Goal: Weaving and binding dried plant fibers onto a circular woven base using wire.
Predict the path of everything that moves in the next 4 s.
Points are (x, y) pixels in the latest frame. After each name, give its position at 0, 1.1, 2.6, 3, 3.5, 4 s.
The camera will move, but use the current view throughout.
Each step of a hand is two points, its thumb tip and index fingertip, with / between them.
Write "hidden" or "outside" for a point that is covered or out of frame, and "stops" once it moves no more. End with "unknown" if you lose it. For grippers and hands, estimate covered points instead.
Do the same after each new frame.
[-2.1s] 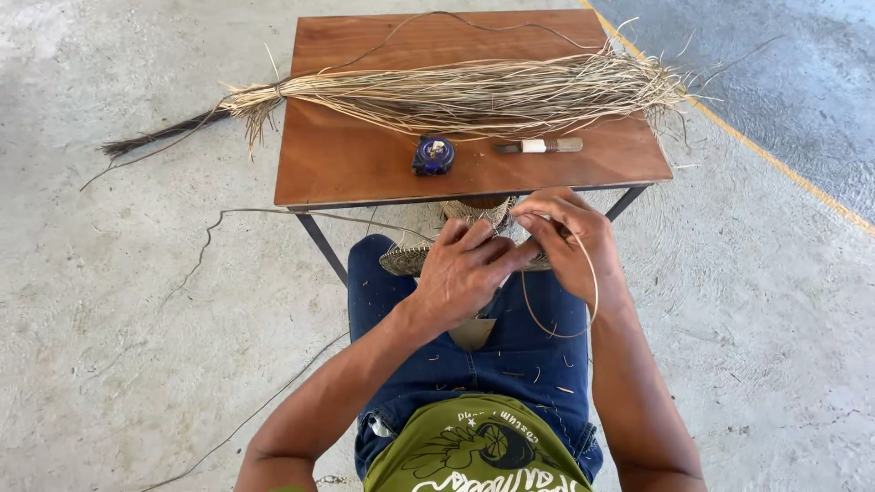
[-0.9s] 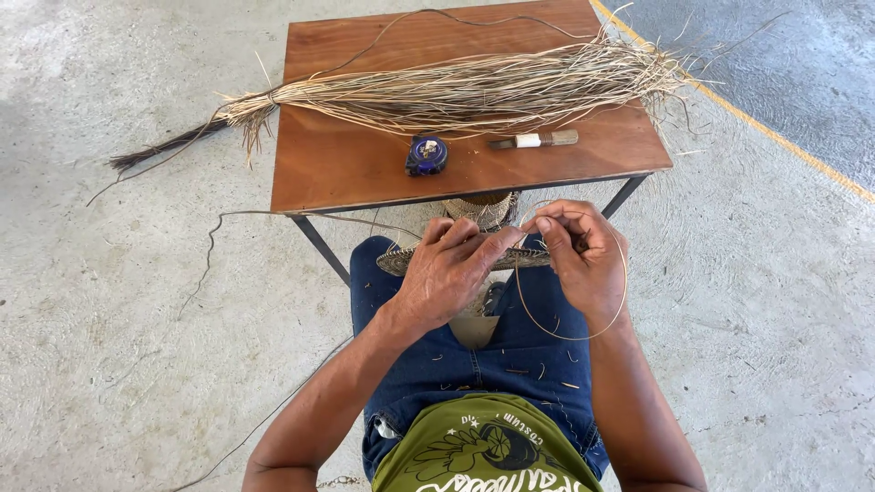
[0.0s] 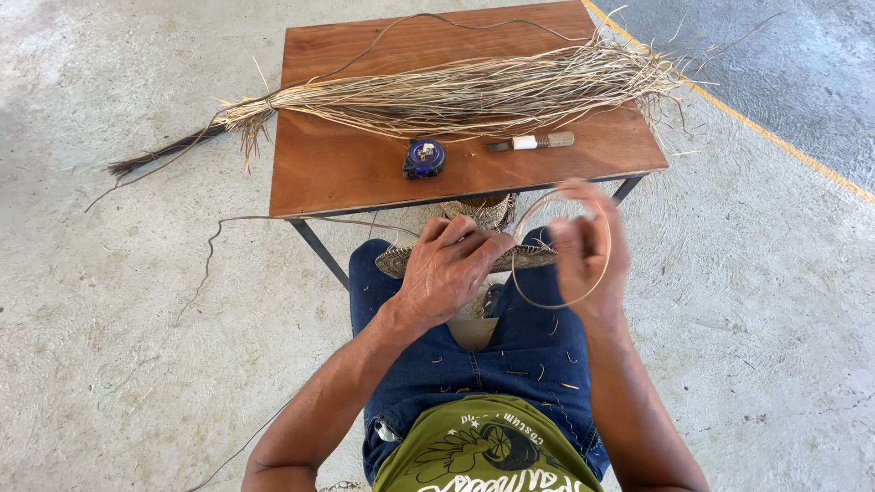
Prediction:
pale fiber weaving strand: (606, 260) (581, 174) (678, 222) (637, 202) (588, 138) (553, 102)
blue-handled awl: hidden hidden (582, 283) (552, 256) (557, 219) (565, 234)
long dark wire: (221, 220) (215, 189) (226, 195) (224, 189) (236, 193) (227, 190)
left hand: (495, 260)/(511, 238) (502, 222)/(527, 212) (504, 237)/(525, 211) (484, 224)/(496, 205) (497, 226)/(517, 210) (505, 217)/(528, 204)
right hand: (550, 222)/(556, 199) (522, 192)/(526, 189) (599, 260)/(584, 247) (526, 237)/(529, 219) (532, 204)/(533, 197) (542, 214)/(547, 202)

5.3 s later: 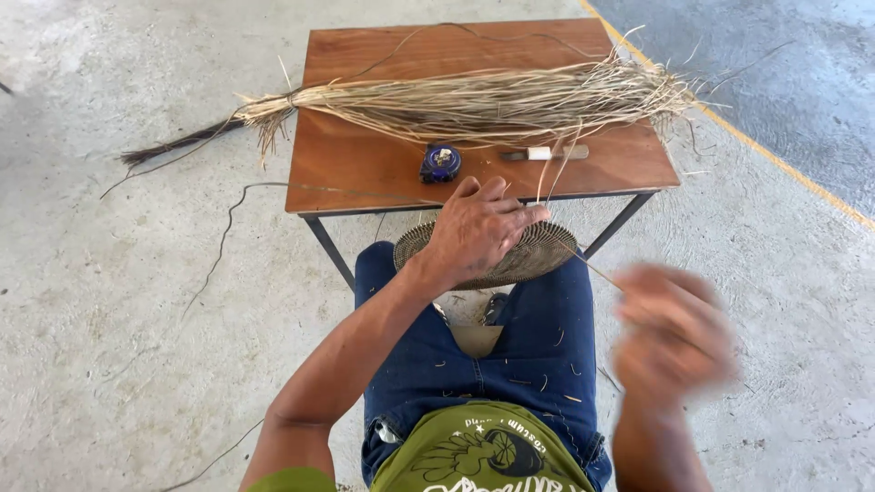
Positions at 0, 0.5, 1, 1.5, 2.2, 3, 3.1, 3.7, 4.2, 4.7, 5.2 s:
round woven fiber base: (485, 251) (481, 264) (484, 267) (486, 270) (486, 271) (483, 273) (486, 279) (488, 279) (496, 290) (491, 287) (473, 281)
pale fiber weaving strand: (595, 271) (578, 276) (613, 290) (614, 293) (612, 296) (592, 286) (589, 301) (571, 301) (561, 311) stops
long dark wire: (246, 187) (242, 207) (241, 226) (243, 225) (242, 225) (234, 227) (235, 235) (197, 238) (140, 197) (256, 247) (196, 237)
left hand: (526, 230)/(546, 210) (514, 254)/(528, 226) (513, 264)/(516, 245) (514, 269)/(516, 251) (512, 272)/(514, 255) (509, 275)/(508, 259) (503, 290)/(503, 275) (488, 289)/(495, 275) (490, 303)/(486, 287) (475, 310)/(474, 294) (445, 299)/(443, 282)
right hand: (651, 297)/(640, 298) (552, 217)/(551, 199) (563, 230)/(561, 221) (563, 235)/(561, 226) (557, 242)/(558, 232) (565, 252)/(574, 230) (667, 263)/(685, 247) (538, 296)/(524, 275) (534, 304)/(538, 287) (536, 309)/(538, 292) (505, 301)/(507, 290)

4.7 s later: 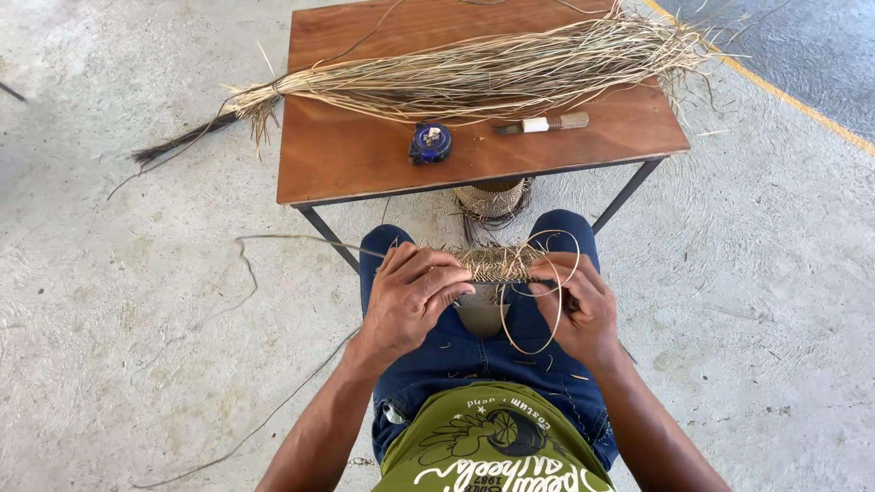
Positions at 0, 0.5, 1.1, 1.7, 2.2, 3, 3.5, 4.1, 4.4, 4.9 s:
round woven fiber base: (485, 267) (466, 261) (463, 263) (445, 253) (447, 249) (446, 253) (448, 253) (451, 257) (461, 262) (471, 265)
pale fiber weaving strand: (559, 294) (561, 290) (562, 279) (543, 261) (566, 262) (565, 265) (566, 267) (560, 270) (570, 275) (565, 292)
long dark wire: (239, 239) (178, 234) (122, 280) (122, 320) (83, 349) (165, 381) (233, 364) (206, 364) (182, 348) (187, 323)
left hand: (469, 291)/(466, 275) (438, 281)/(435, 264) (446, 287)/(463, 262) (418, 272)/(408, 264) (428, 260)/(405, 250) (444, 263)/(407, 275) (451, 267)/(415, 279) (466, 270)/(437, 283) (456, 282)/(443, 261) (477, 287)/(461, 272)
right hand: (534, 286)/(536, 269) (500, 280)/(500, 269) (495, 275)/(500, 263) (507, 267)/(476, 249) (503, 263)/(471, 248) (502, 268)/(472, 250) (500, 268)/(475, 252) (497, 273)/(469, 256) (506, 284)/(502, 260) (524, 286)/(520, 270)

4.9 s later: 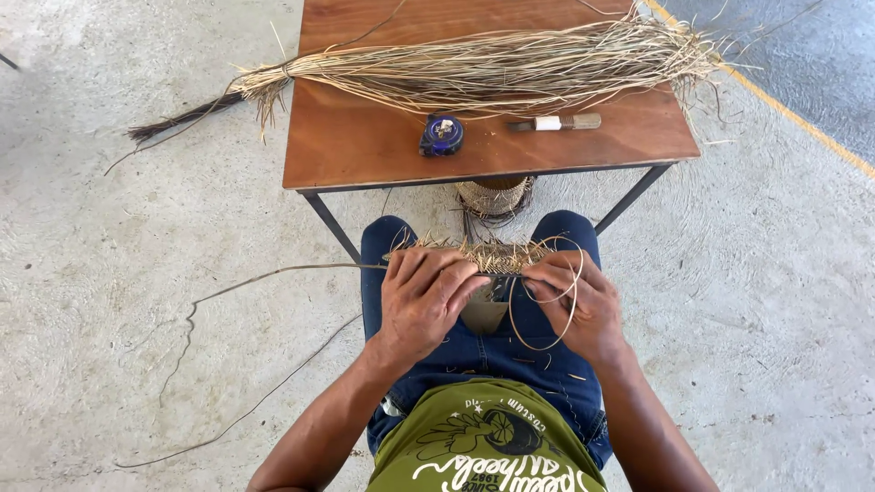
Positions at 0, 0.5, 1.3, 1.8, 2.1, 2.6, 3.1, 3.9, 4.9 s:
round woven fiber base: (481, 261) (482, 261) (487, 240) (493, 228) (496, 231) (490, 225) (487, 227) (497, 228) (504, 229)
pale fiber weaving strand: (574, 294) (578, 295) (624, 179) (629, 160) (623, 161) (606, 136) (633, 139) (595, 196) (612, 126)
blue-handled awl: hidden hidden (602, 228) (605, 211) hidden hidden hidden hidden (622, 182)
long dark wire: (195, 303) (209, 259) (229, 199) (261, 178) (283, 181) (272, 167) (278, 167) stops
left hand: (487, 284)/(473, 268) (489, 285)/(461, 283) (522, 212)/(529, 203) (549, 189)/(542, 184) (533, 198)/(553, 183) (522, 189)/(559, 179) (535, 199)/(559, 185) (547, 196)/(547, 185) (540, 210)/(574, 197)
right hand: (533, 286)/(530, 269) (539, 289)/(512, 275) (564, 218)/(567, 212) (574, 186)/(583, 180) (576, 179)/(577, 179) (586, 184)/(589, 182) (574, 204)/(583, 201) (595, 201)/(604, 187) (633, 98)/(625, 89)

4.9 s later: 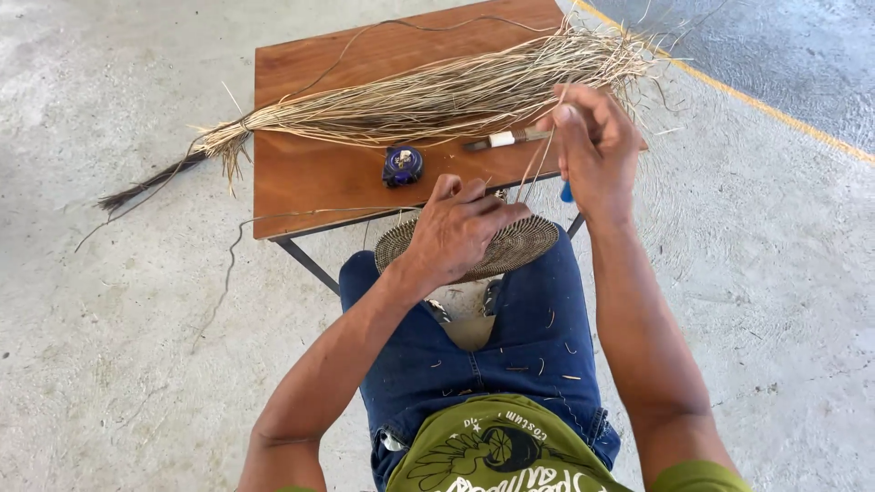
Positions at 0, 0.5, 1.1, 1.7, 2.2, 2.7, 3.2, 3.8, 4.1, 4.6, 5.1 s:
pale fiber weaving strand: (550, 137) (523, 122) (526, 158) (565, 274) (613, 265) (614, 265) (612, 269) (601, 251) (596, 246) (598, 167) (594, 175)
long dark wire: (242, 224) (243, 215) (244, 218) (235, 231) (225, 228) (232, 226) (229, 226) (229, 223) (233, 222) (235, 212) (219, 219)
left hand: (498, 224)/(527, 208) (502, 206)/(523, 188) (500, 214)/(523, 194) (493, 236)/(517, 203) (490, 234)/(492, 211) (490, 238)/(496, 213) (491, 238)/(496, 214) (499, 230)/(495, 221) (497, 231)/(496, 221) (498, 206)/(511, 189) (499, 218)/(499, 207)
right hand: (563, 109)/(555, 102) (508, 209)/(513, 200) (571, 263)/(566, 260) (518, 196)/(516, 190) (523, 204)/(525, 198) (524, 208)/(525, 203) (521, 211)/(522, 206) (510, 218)/(514, 223) (511, 219)/(514, 224) (542, 210)/(549, 194) (528, 192)/(533, 192)

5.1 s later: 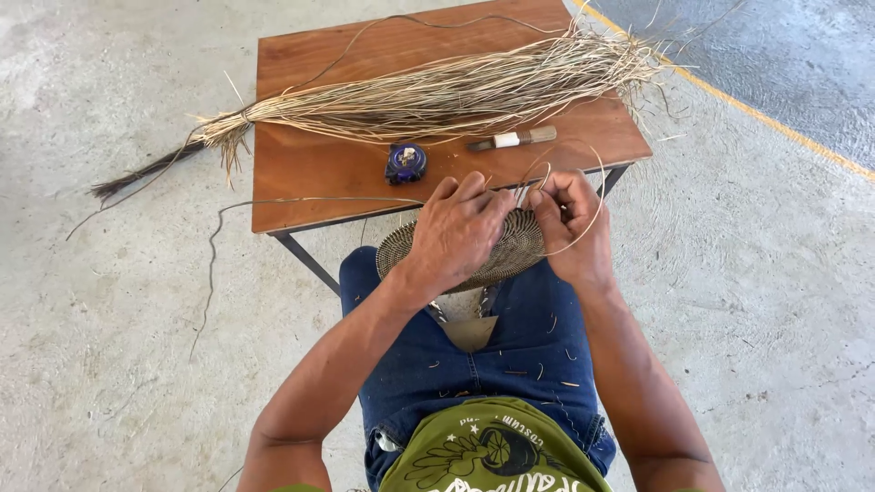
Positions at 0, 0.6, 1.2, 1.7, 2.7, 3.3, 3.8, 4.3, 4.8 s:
pale fiber weaving strand: (602, 178) (562, 139) (559, 181) (617, 145) (523, 129) (513, 127) (518, 140) (520, 267) (604, 246)
blue-handled awl: hidden hidden hidden (554, 244) hidden hidden hidden (687, 292) hidden
long dark wire: (221, 210) (240, 227) (239, 228) (247, 244) (245, 225) (238, 218) (242, 225) (235, 228) (230, 235)
left hand: (504, 218)/(505, 206) (492, 208)/(520, 194) (499, 208)/(518, 195) (494, 229)/(522, 207) (504, 214)/(525, 187) (502, 212)/(522, 186) (502, 221)/(526, 193) (499, 215)/(521, 181) (485, 235)/(495, 204)
right hand: (535, 193)/(540, 193) (541, 206)/(536, 197) (514, 229)/(517, 207) (552, 187)/(540, 189) (516, 212)/(524, 202) (516, 216)/(517, 202) (512, 244)/(528, 223) (779, 310)/(750, 304) (528, 192)/(528, 187)

